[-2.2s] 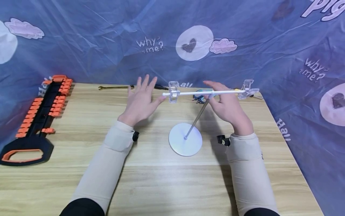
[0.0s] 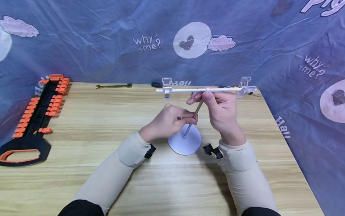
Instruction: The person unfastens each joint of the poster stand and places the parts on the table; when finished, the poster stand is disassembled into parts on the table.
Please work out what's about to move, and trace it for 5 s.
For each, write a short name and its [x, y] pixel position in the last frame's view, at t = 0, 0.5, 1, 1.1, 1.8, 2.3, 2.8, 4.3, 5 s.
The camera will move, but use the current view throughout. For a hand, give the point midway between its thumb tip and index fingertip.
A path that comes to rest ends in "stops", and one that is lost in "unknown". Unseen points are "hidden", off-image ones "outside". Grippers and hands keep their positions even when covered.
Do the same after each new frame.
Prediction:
white crossbar with clear clips: [207, 90] [231, 75] [229, 72] [229, 72] [232, 71] [229, 73] [229, 75] [227, 79] [225, 82]
right hand: [205, 97] [227, 79] [225, 75] [225, 75] [229, 74] [226, 75] [227, 76] [225, 81] [224, 83]

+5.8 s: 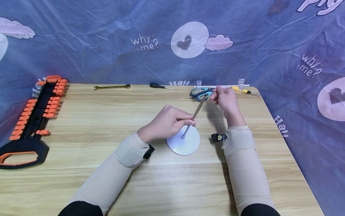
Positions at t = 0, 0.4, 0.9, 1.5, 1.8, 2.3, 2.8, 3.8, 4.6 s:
white crossbar with clear clips: [220, 86] [220, 88] [218, 90] [216, 94] [216, 95] [215, 97] [215, 99] [213, 102] [212, 103]
right hand: [220, 88] [220, 90] [218, 92] [215, 96] [215, 97] [216, 99] [217, 100] [217, 108] [218, 109]

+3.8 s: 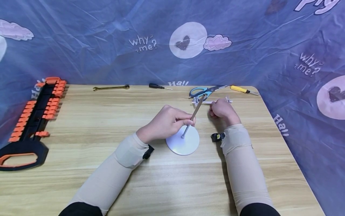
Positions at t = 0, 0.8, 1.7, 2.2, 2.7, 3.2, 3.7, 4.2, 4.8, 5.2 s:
right hand: [216, 108] [217, 109] [217, 109] [218, 106] [217, 99] [211, 86] [216, 78] [216, 77] [215, 84] [211, 90]

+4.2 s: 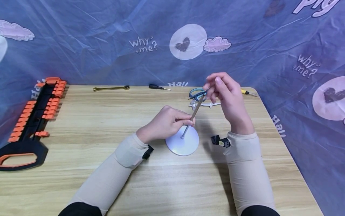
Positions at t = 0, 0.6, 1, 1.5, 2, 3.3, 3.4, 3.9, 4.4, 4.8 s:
left hand: [198, 124] [198, 125] [197, 125] [198, 126] [199, 122] [188, 131] [187, 133] [184, 138] stops
right hand: [216, 78] [215, 85] [211, 91] [204, 99] [205, 99] [205, 99] [204, 99] [205, 99] [199, 104] [197, 112]

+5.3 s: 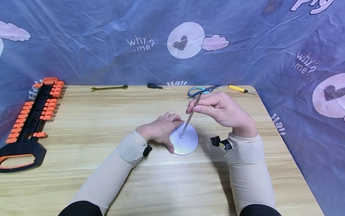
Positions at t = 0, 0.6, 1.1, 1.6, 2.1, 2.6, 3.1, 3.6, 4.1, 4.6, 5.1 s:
metal rod: [190, 116] [190, 116] [190, 116] [190, 115] [190, 115] [190, 115] [190, 114] [191, 112] [191, 110] [192, 110] [198, 105]
right hand: [195, 111] [195, 111] [195, 110] [195, 110] [194, 110] [194, 110] [195, 110] [193, 106] [194, 103] [197, 100] [216, 84]

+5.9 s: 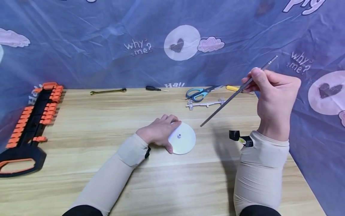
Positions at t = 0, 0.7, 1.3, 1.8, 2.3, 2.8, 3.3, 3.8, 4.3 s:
metal rod: [236, 94] [230, 95] [225, 99] [222, 103] [219, 106] [216, 112] [215, 115] [215, 117] [214, 118]
right hand: [256, 71] [243, 68] [238, 71] [234, 75] [228, 81] [224, 87] [223, 92] [222, 94] [221, 97]

